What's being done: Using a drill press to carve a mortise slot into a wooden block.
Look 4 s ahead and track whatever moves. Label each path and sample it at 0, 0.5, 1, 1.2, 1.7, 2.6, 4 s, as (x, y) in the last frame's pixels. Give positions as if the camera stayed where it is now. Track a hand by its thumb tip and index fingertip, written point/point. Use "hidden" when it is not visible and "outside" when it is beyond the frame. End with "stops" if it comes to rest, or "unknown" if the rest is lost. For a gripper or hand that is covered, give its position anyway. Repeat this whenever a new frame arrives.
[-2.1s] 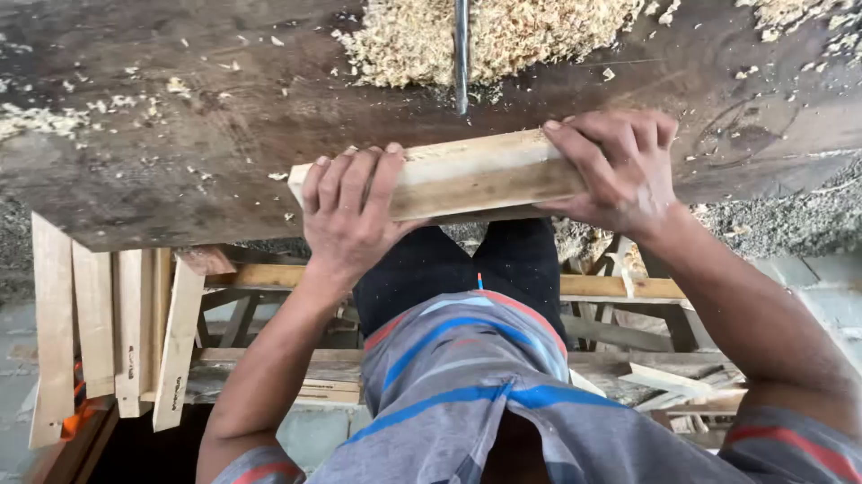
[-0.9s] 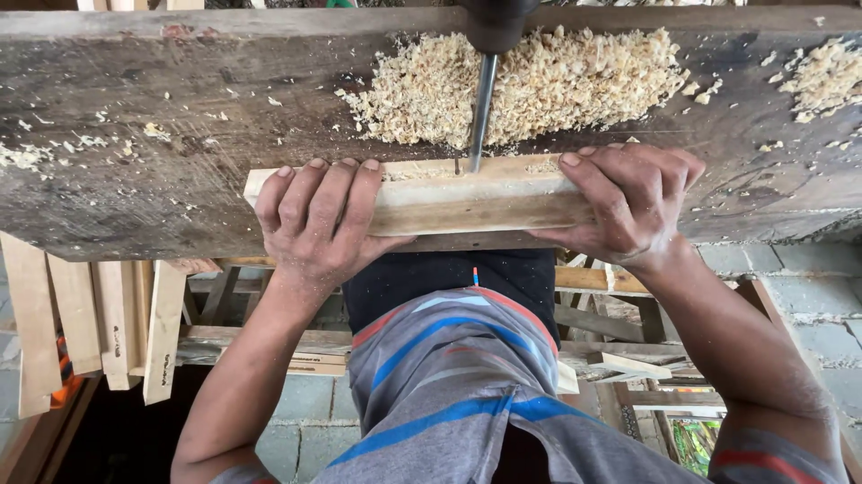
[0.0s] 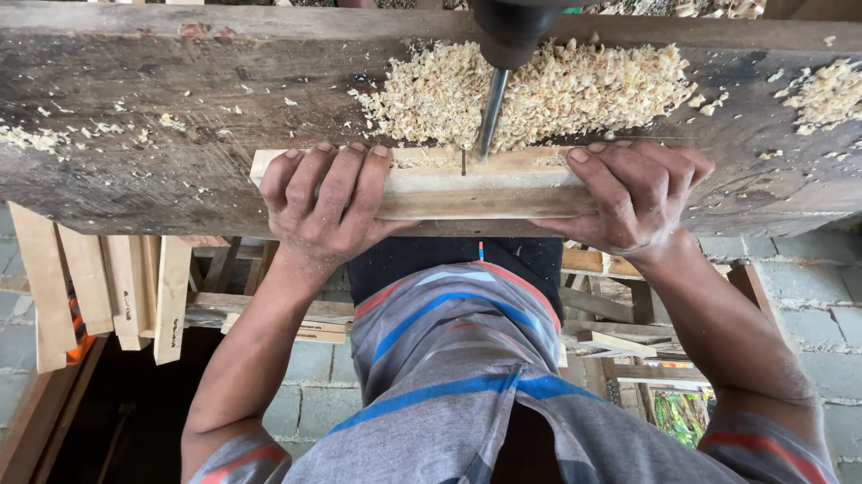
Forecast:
left hand: (423, 221)/(380, 149) (420, 211)/(379, 143) (422, 214)/(381, 142) (427, 227)/(379, 166) (426, 233)/(387, 175) (421, 228)/(385, 170) (430, 219)/(393, 141)

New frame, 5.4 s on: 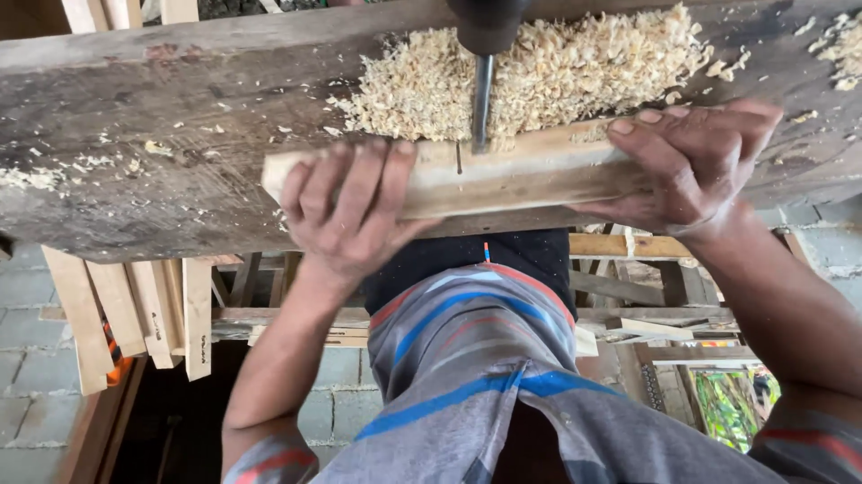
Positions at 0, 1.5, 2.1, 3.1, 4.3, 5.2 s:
rectangular pale wooden block: (501, 172) (477, 199) (471, 208) (439, 189) (457, 183) (444, 190)
left hand: (452, 204)/(398, 144) (437, 232)/(383, 178) (451, 246)/(411, 200) (381, 170)/(377, 164) (445, 213)/(388, 155) (407, 208)/(384, 171)
right hand: (566, 205)/(620, 131) (519, 216)/(595, 153) (524, 238)/(560, 179) (514, 221)/(569, 153) (535, 214)/(589, 137) (527, 219)/(571, 157)

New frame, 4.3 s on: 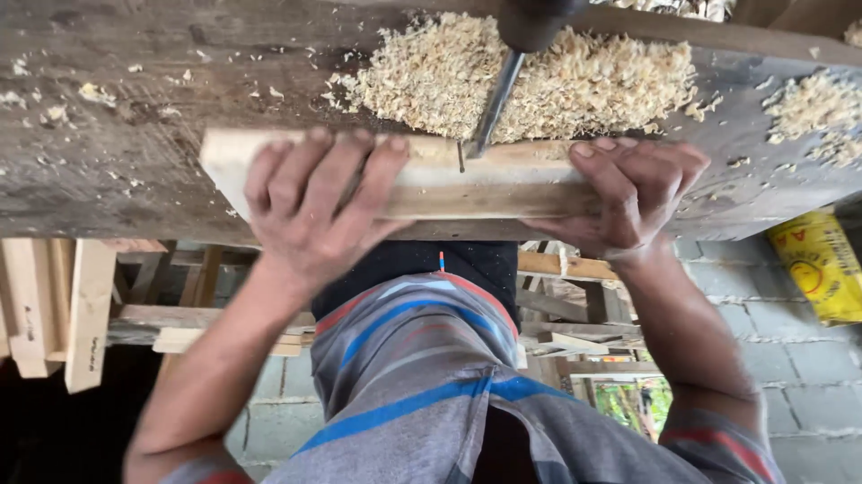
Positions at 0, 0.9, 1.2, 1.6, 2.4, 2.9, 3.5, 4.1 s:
rectangular pale wooden block: (451, 179) (437, 184) (441, 180) (444, 172) (441, 174) (438, 181) (441, 197) (448, 186)
left hand: (437, 209)/(387, 138) (402, 198)/(380, 155) (410, 194)/(377, 152) (414, 190)/(378, 138) (404, 173)/(379, 136) (404, 191)/(373, 146) (413, 215)/(382, 172) (423, 210)/(391, 154)
right hand: (521, 220)/(582, 150) (510, 224)/(561, 168) (515, 223)/(564, 162) (514, 215)/(567, 155) (516, 203)/(579, 145) (512, 215)/(568, 157) (507, 224)/(561, 175) (515, 226)/(565, 166)

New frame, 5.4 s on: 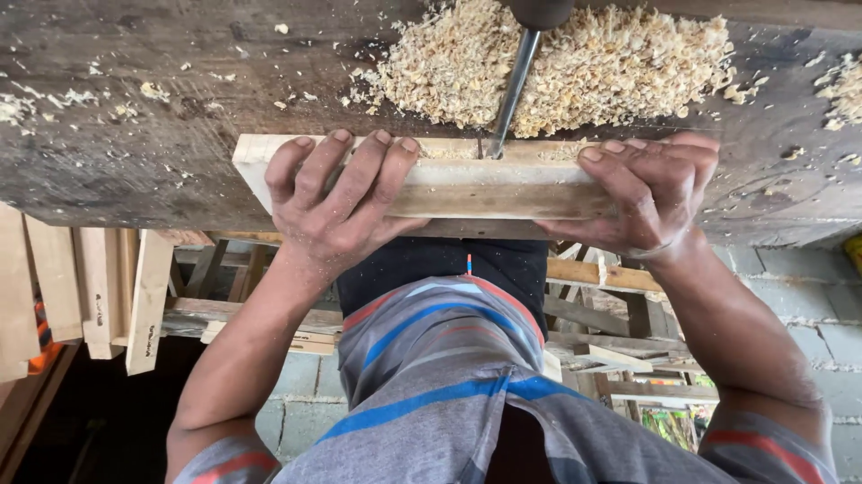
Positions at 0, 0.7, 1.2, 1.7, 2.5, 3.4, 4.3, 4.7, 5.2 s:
rectangular pale wooden block: (467, 179) (476, 169) (479, 167) (484, 162) (483, 185) (497, 196) (491, 192) (495, 188) (488, 192)
left hand: (434, 198)/(404, 144) (438, 197)/(403, 140) (433, 196)/(402, 139) (420, 173)/(400, 137) (444, 229)/(402, 155) (438, 258)/(411, 153) (462, 232)/(417, 161) (464, 225)/(423, 149) (459, 233)/(416, 152)
right hand: (535, 221)/(591, 161) (543, 213)/(596, 146) (545, 202)/(596, 135) (553, 194)/(598, 123) (538, 232)/(595, 158) (549, 231)/(618, 151) (546, 231)/(596, 158) (567, 229)/(612, 153) (559, 233)/(603, 156)

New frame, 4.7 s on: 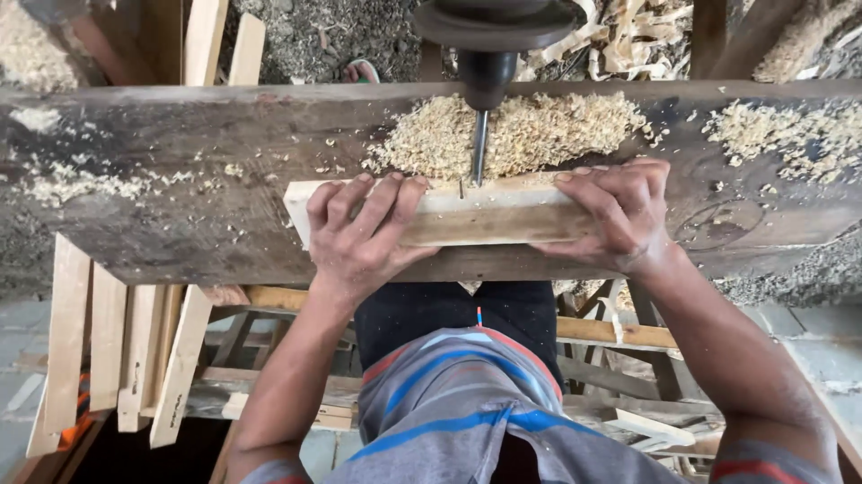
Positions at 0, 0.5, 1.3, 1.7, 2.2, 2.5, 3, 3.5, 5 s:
rectangular pale wooden block: (474, 211) (471, 217) (461, 210) (460, 211) (468, 209) (494, 205) (471, 207) (479, 208) (452, 227)
left hand: (454, 240)/(418, 183) (451, 247)/(415, 189) (435, 220)/(411, 180) (438, 220)/(411, 181) (445, 238)/(403, 174) (466, 238)/(430, 174) (442, 232)/(398, 172) (451, 236)/(408, 174) (430, 241)/(397, 202)
right hand: (537, 243)/(558, 181) (534, 250)/(555, 187) (520, 247)/(555, 179) (519, 245)/(552, 180) (531, 243)/(571, 181) (546, 230)/(600, 179) (526, 242)/(562, 175) (540, 238)/(573, 170) (512, 262)/(553, 203)

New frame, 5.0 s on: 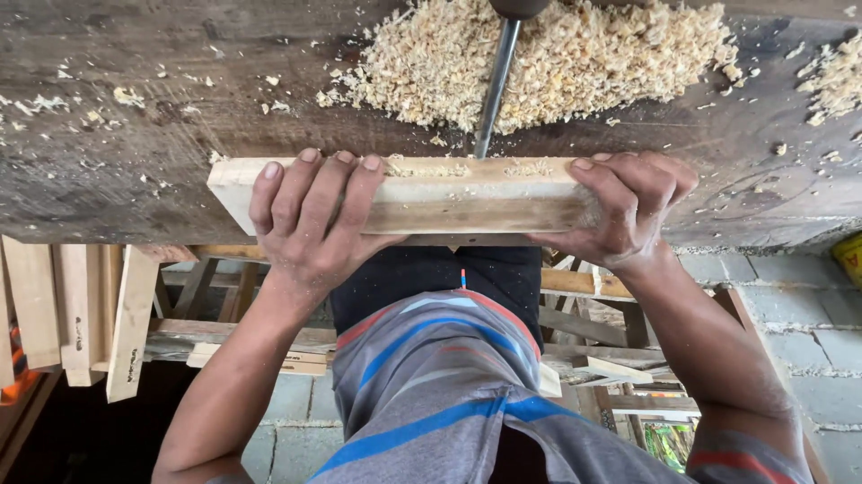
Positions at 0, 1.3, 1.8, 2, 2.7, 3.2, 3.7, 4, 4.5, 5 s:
rectangular pale wooden block: (444, 196) (446, 176) (448, 170) (450, 168) (455, 208) (460, 222) (463, 222) (468, 212) (467, 197) (453, 203)
left hand: (416, 214)/(370, 160) (411, 194)/(368, 137) (415, 188)/(367, 129) (421, 194)/(370, 125) (435, 259)/(369, 166) (441, 255)/(365, 187) (432, 264)/(373, 197) (447, 258)/(392, 175) (449, 246)/(393, 151) (432, 252)/(386, 157)
right hand: (518, 240)/(578, 168) (540, 229)/(586, 145) (542, 225)/(594, 131) (531, 212)/(595, 133) (538, 243)/(607, 153) (534, 255)/(606, 174) (541, 249)/(591, 176) (548, 242)/(610, 165) (545, 235)/(625, 155) (527, 246)/(600, 178)

